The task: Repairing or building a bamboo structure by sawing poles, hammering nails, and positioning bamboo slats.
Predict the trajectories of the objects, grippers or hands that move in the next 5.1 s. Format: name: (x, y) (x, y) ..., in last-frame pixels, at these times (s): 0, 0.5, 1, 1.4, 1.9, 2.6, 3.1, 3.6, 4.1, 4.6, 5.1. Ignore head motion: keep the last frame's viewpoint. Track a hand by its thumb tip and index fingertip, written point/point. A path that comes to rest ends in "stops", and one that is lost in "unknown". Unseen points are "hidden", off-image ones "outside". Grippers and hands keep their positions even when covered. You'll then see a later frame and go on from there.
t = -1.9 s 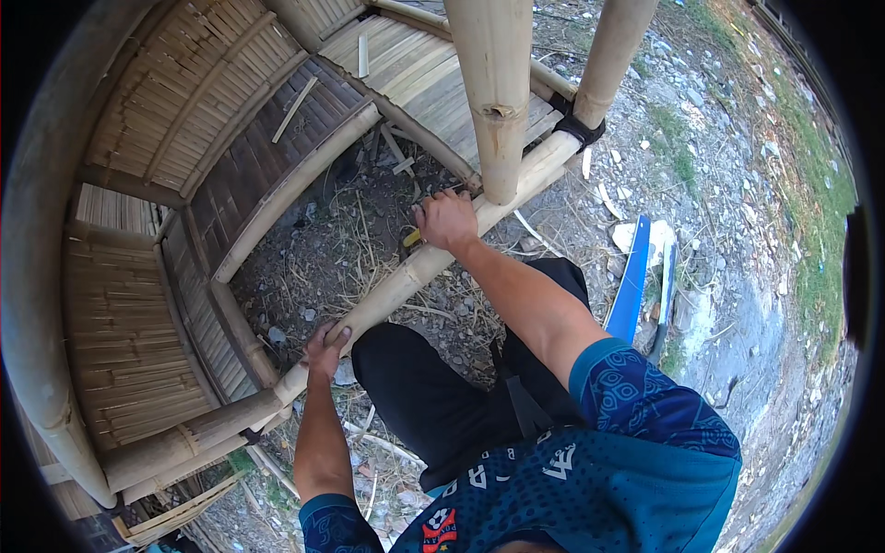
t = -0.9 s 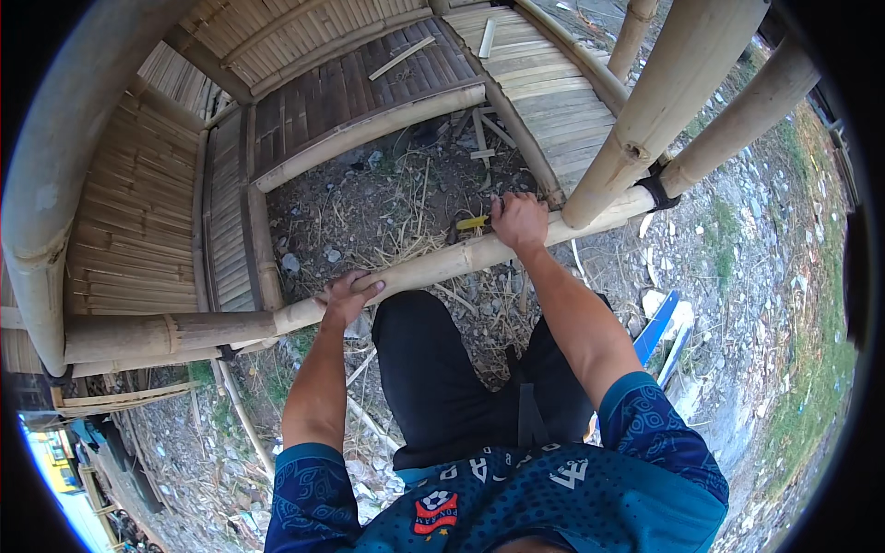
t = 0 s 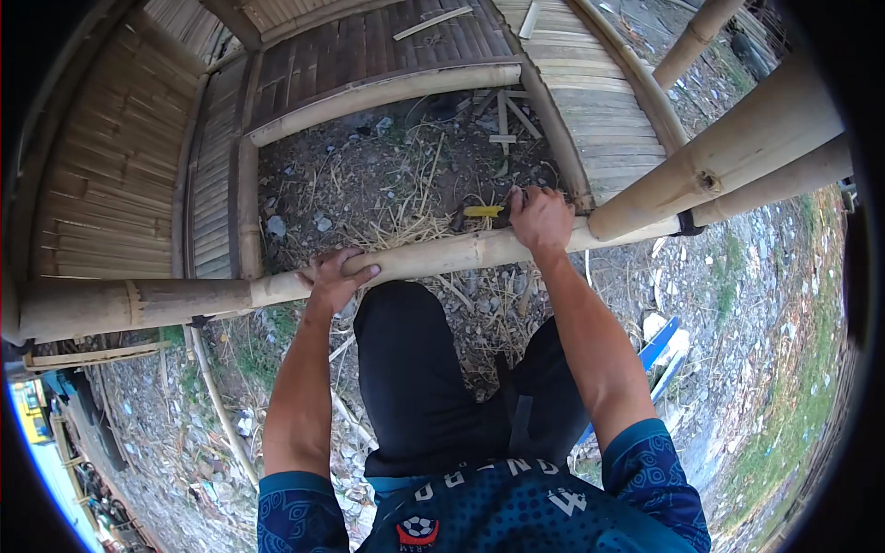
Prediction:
left hand: (366, 271)/(350, 254) (373, 271)/(351, 256) (371, 272)/(351, 257) (366, 268)/(354, 252) (349, 264)/(342, 252) (351, 267)/(341, 255) (352, 268)/(342, 254) (351, 270)/(341, 254) (358, 269)/(345, 255) (363, 270)/(346, 255) (371, 269)/(353, 256)

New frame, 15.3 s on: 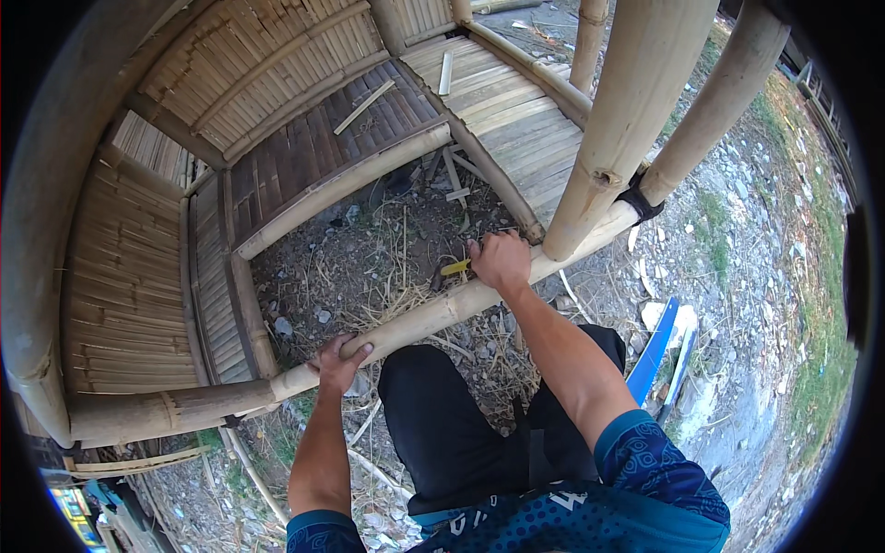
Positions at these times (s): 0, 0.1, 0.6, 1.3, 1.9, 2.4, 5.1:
hammer with yellow and black handle: (463, 264) (463, 264) (462, 266) (458, 265) (537, 337) hidden hidden
left hand: (370, 344)/(354, 334) (371, 344)/(355, 334) (376, 343)/(358, 333) (376, 345)/(358, 336) (214, 467)/(213, 460) (42, 254)/(57, 238) unknown
right hand: (474, 241)/(488, 246) (475, 241)/(489, 246) (477, 241)/(492, 246) (471, 259)/(491, 248) (580, 403)/(618, 395) unknown

